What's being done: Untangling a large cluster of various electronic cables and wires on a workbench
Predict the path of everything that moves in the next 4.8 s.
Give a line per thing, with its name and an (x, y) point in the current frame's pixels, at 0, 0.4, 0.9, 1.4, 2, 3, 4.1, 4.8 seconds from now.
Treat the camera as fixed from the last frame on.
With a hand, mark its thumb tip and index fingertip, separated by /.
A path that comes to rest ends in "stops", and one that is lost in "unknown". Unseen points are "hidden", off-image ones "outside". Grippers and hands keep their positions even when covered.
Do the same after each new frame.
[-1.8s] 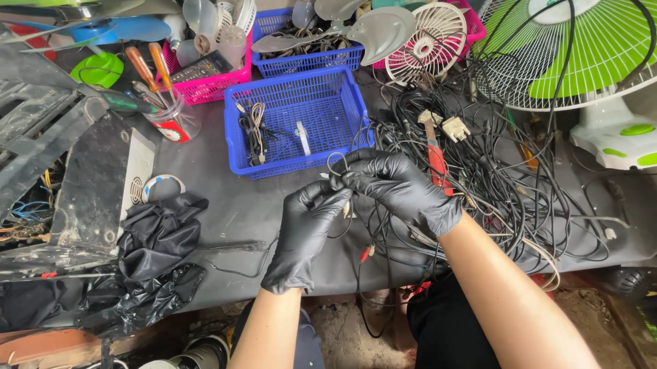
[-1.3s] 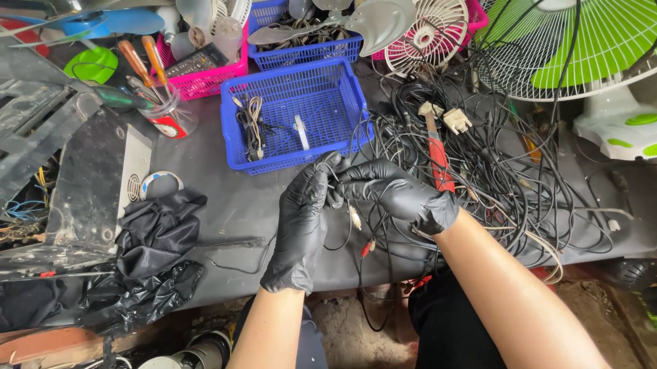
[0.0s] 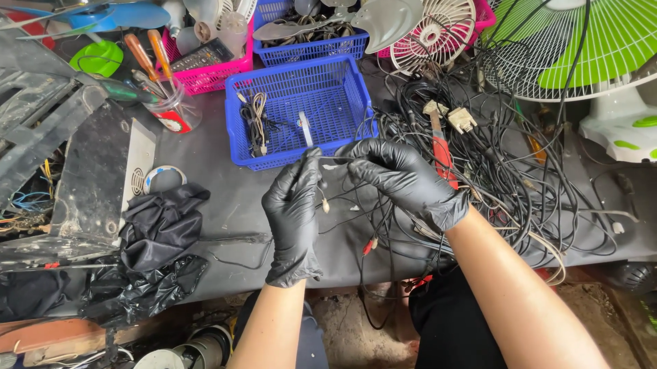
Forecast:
thin black cable with beige plug: (322, 164) (335, 164) (350, 172) (327, 171) (315, 169) (317, 182) (314, 203) (323, 185)
left hand: (319, 159)/(317, 155) (330, 168)/(319, 156) (354, 181)/(347, 169) (332, 169)/(317, 157) (305, 159)/(298, 150) (285, 163)/(287, 160) (290, 163)/(293, 169) (308, 157)/(307, 138)
right hand: (348, 174)/(346, 159) (350, 171)/(347, 156) (347, 171)/(343, 154) (332, 196)/(329, 162) (339, 184)/(327, 177) (369, 192)/(344, 189) (321, 223)/(315, 212) (337, 199)/(326, 196)

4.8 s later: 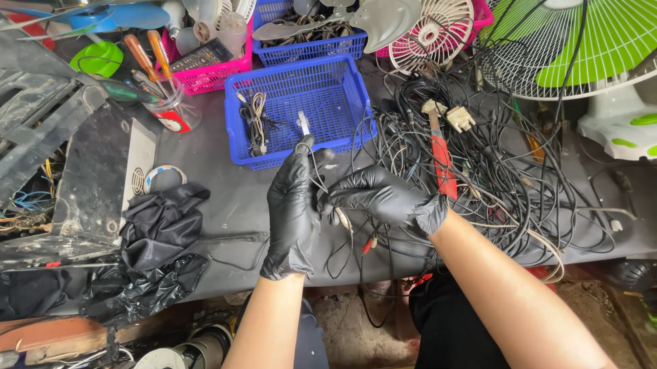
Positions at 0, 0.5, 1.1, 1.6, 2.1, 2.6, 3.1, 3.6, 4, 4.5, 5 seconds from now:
thin black cable with beige plug: (320, 184) (316, 185) (317, 178) (312, 174) (324, 170) (347, 178) (351, 186) (359, 190) (364, 185) (368, 179) (353, 167)
left hand: (306, 156)/(305, 138) (284, 159)/(308, 146) (297, 160)/(309, 146) (300, 155)/(307, 153) (323, 169)/(327, 163) (343, 183)/(350, 185) (344, 190)/(347, 196) (360, 198)/(371, 207) (353, 193)/(360, 205) (372, 203)/(374, 190) (352, 190)/(346, 176)
right hand: (334, 198)/(324, 195) (340, 192)/(326, 187) (346, 184)/(331, 177) (329, 182)/(319, 183) (359, 182)/(354, 181) (355, 173)/(350, 168) (363, 174)/(358, 171) (367, 182)/(359, 182) (364, 177)/(370, 179) (377, 162)/(376, 156) (361, 159)/(356, 153)

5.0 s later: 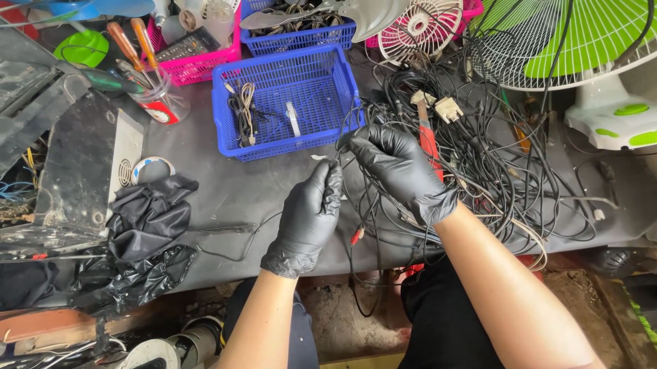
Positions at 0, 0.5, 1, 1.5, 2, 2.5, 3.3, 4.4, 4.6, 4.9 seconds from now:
thin black cable with beige plug: (340, 156) (324, 165) (321, 159) (313, 160) (302, 174) (286, 183) (326, 181) (330, 171) (329, 161) (334, 169)
left hand: (338, 179)/(333, 165) (303, 161)/(314, 152) (322, 166)/(323, 157) (311, 179)/(321, 173) (282, 158)/(291, 169) (254, 173)/(253, 159) (310, 168)/(304, 179) (323, 180)/(329, 193) (316, 169)/(328, 183) (325, 171)/(331, 191)
right hand: (347, 147)/(342, 142) (331, 171)/(325, 163) (330, 160)/(324, 154) (318, 165)/(313, 159) (319, 169)/(303, 161) (311, 195)/(304, 187) (348, 183)/(344, 184) (342, 161)/(343, 151) (345, 156)/(347, 144) (344, 156)/(347, 142)

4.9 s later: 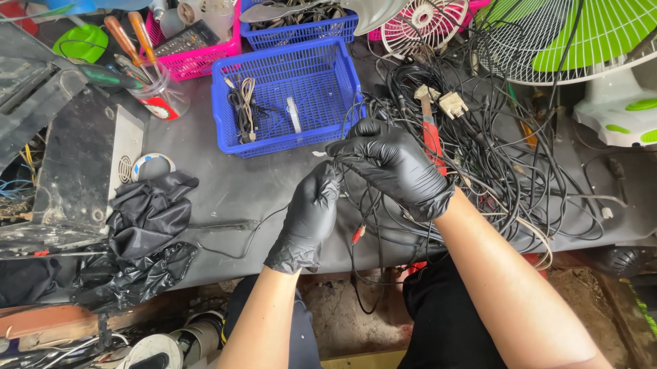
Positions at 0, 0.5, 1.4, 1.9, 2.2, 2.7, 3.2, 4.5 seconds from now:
thin black cable with beige plug: (335, 166) (324, 154) (309, 161) (298, 178) (304, 188) (293, 190) (305, 198) (336, 166)
left hand: (326, 168)/(332, 189) (329, 171)/(322, 156) (306, 156)/(308, 141) (275, 151)/(280, 175) (269, 154)/(280, 173) (253, 150)/(256, 173) (265, 155)/(262, 175) (331, 175)/(338, 186)
right hand: (345, 153)/(349, 139) (330, 158)/(332, 145) (325, 174)/(320, 165) (323, 194)/(318, 187) (328, 199)/(325, 195) (356, 190)/(350, 195) (354, 225)/(351, 220) (347, 152)/(343, 153)

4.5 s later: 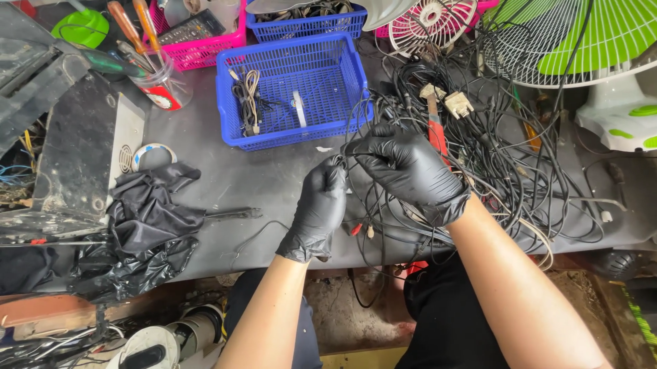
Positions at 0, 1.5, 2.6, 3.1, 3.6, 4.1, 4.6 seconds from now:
thin black cable with beige plug: (343, 162) (314, 178) (343, 169) (344, 163) (337, 159) (332, 150) (330, 153)
left hand: (337, 171)/(343, 182) (293, 150)/(311, 160) (336, 160)/(342, 158) (345, 173)/(344, 180) (335, 164)/(337, 176) (324, 163)/(337, 163) (312, 156)/(326, 156)
right hand: (355, 148)/(352, 149) (336, 197)/(331, 206) (357, 153)/(351, 157) (354, 149)/(346, 152) (349, 148)/(343, 149) (344, 145)/(343, 139) (333, 157)/(334, 145)

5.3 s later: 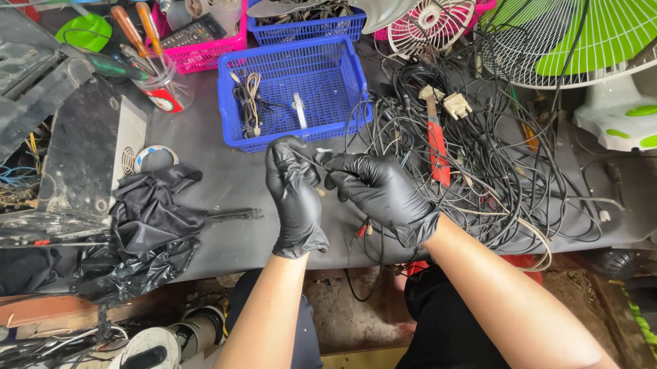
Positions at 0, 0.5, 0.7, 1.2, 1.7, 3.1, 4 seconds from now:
thin black cable with beige plug: (308, 162) (303, 182) (306, 194) (313, 189) (334, 166) (295, 166) (303, 182)
left hand: (283, 155)/(297, 150) (255, 153)/(268, 158) (253, 153)/(269, 175) (287, 156)/(294, 154) (333, 175)/(344, 159) (291, 145)/(279, 166) (275, 147)/(294, 164)
right hand: (338, 176)/(327, 169) (329, 196)/(323, 195) (330, 203)/(322, 194) (342, 181)/(335, 177) (347, 163)/(340, 157) (336, 176)/(330, 172) (323, 189)/(315, 190)

